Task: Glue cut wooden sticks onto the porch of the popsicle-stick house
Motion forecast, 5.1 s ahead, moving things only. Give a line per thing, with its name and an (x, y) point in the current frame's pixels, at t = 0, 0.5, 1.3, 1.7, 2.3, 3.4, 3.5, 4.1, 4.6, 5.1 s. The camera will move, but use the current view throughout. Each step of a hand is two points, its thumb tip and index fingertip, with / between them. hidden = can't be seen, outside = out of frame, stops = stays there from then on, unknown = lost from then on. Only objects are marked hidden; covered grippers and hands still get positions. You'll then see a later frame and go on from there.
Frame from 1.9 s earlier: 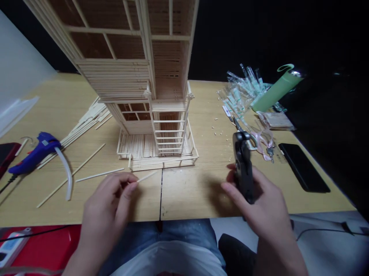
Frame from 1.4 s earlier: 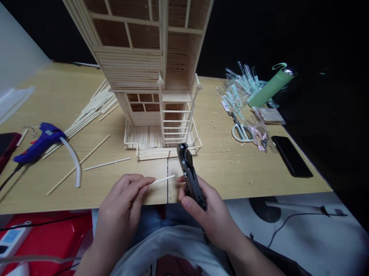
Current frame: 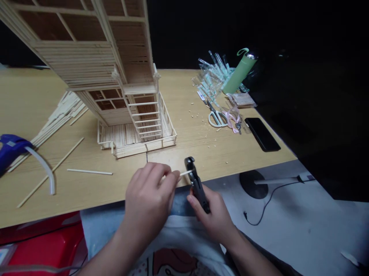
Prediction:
black cutting pliers: (197, 186) (228, 165) (220, 154) (221, 153) (220, 154) (218, 153) (218, 153) (218, 153) (210, 155) (189, 173)
short wooden stick: (179, 176) (134, 145) (147, 141) (149, 141) (147, 140) (147, 141) (148, 140) (151, 142) (137, 148) (134, 148)
left hand: (177, 176)/(178, 175) (130, 148)/(130, 148) (143, 144)/(146, 143) (144, 144)/(148, 143) (142, 142)/(144, 144) (139, 146)/(141, 144) (140, 145)/(141, 144) (144, 145)/(146, 145) (133, 151)/(131, 151) (133, 153)/(130, 153)
right hand: (187, 195)/(190, 202) (216, 166)/(213, 171) (209, 156)/(205, 158) (210, 156)/(206, 158) (210, 158)/(205, 159) (210, 156)/(206, 157) (209, 156)/(205, 157) (210, 157)/(205, 158) (202, 161)/(197, 162) (179, 188)/(178, 185)

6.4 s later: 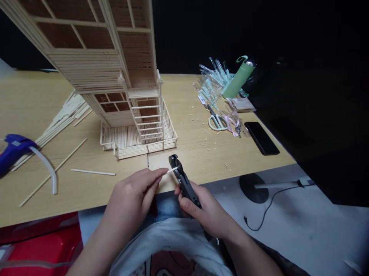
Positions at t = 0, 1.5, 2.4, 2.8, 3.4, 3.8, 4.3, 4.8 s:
black cutting pliers: (185, 184) (215, 164) (218, 169) (217, 161) (216, 152) (218, 146) stops
short wooden stick: (168, 172) (140, 146) (152, 144) (148, 145) (151, 144) (152, 140) stops
left hand: (158, 178)/(168, 172) (136, 149)/(137, 150) (145, 146)/(146, 146) (139, 152)/(138, 148) (142, 160)/(143, 149) (141, 161)/(146, 148) (139, 161)/(140, 149) (140, 160)/(141, 148)
right hand: (178, 200)/(177, 197) (204, 161)/(203, 170) (205, 162)/(202, 169) (203, 159)/(208, 151) (197, 146)/(203, 134) (158, 148)/(160, 141) (152, 157)/(163, 143) (155, 153)/(165, 144)

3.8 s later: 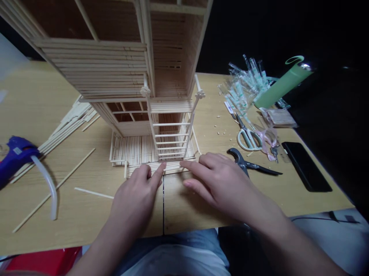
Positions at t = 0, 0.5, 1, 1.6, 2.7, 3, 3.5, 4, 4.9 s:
blue hot glue gun: (14, 156) (14, 156) (14, 156) (14, 156) (14, 156) (14, 156) (14, 156) (23, 161) (135, 169)
left hand: (155, 182)/(162, 165) (153, 182)/(155, 166) (155, 182)/(156, 166) (155, 181)/(158, 166) (146, 261)/outside (113, 243)/(122, 229) (98, 263)/(93, 275) outside (108, 247)/(97, 227)
right hand: (183, 181)/(183, 165) (173, 189)/(184, 165) (176, 182)/(186, 164) (174, 176)/(183, 161) (150, 259)/(160, 269) (126, 266)/(122, 242) outside/(110, 265) (132, 266)/outside outside/(121, 228)

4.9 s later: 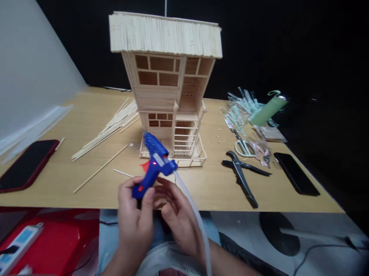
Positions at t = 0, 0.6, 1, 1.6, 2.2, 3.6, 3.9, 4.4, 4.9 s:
short wooden stick: (183, 157) (183, 157) (182, 156) (176, 160) (189, 190) (174, 180) (173, 181) (171, 179) (171, 177)
blue hot glue gun: (156, 162) (246, 176) (233, 184) (231, 187) (207, 175) (208, 197) stops
left hand: (150, 189)/(141, 181) (175, 161)/(175, 158) (172, 162)/(175, 159) (169, 161)/(164, 164) (193, 195)/(188, 204) (177, 182)/(172, 185) (176, 183)/(172, 185) (174, 180)/(170, 182) (174, 179)/(170, 178)
right hand: (162, 208)/(156, 182) (239, 178)/(228, 173) (229, 180)/(216, 178) (228, 180)/(212, 180) (188, 181)/(192, 176) (204, 201)/(194, 210) (202, 203)/(197, 215) (202, 206)/(196, 215) (203, 206)/(201, 228)

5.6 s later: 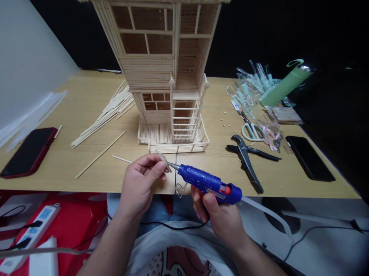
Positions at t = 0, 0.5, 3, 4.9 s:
short wooden stick: (163, 160) (160, 159) (185, 143) (182, 139)
blue hot glue gun: (209, 185) (208, 185) (250, 169) (223, 165)
white-handled scissors: (250, 128) (250, 128) (250, 128) (287, 104)
left hand: (168, 162)/(165, 162) (167, 159)/(162, 160) (175, 143)/(179, 142) (177, 139)/(177, 139)
right hand: (203, 193)/(199, 210) (200, 192)/(199, 210) (237, 173)/(229, 181) (287, 115)/(291, 106)

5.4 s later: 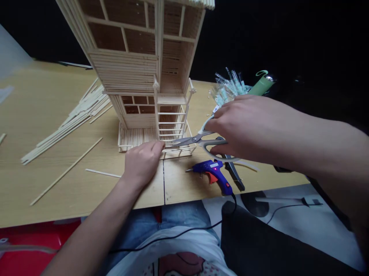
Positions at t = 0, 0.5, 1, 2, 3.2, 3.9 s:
white-handled scissors: (199, 138) (187, 140) (186, 141) (190, 142) (186, 143) (186, 144)
left hand: (159, 148)/(161, 148) (160, 148)/(161, 147) (161, 148)/(160, 148) (155, 145)/(154, 145) (155, 155)/(163, 151) (156, 155)/(163, 151)
right hand: (214, 150)/(220, 144) (199, 136)/(196, 145) (199, 133)/(196, 141) (206, 136)/(204, 147) (199, 141)/(204, 148) (199, 140)/(202, 145)

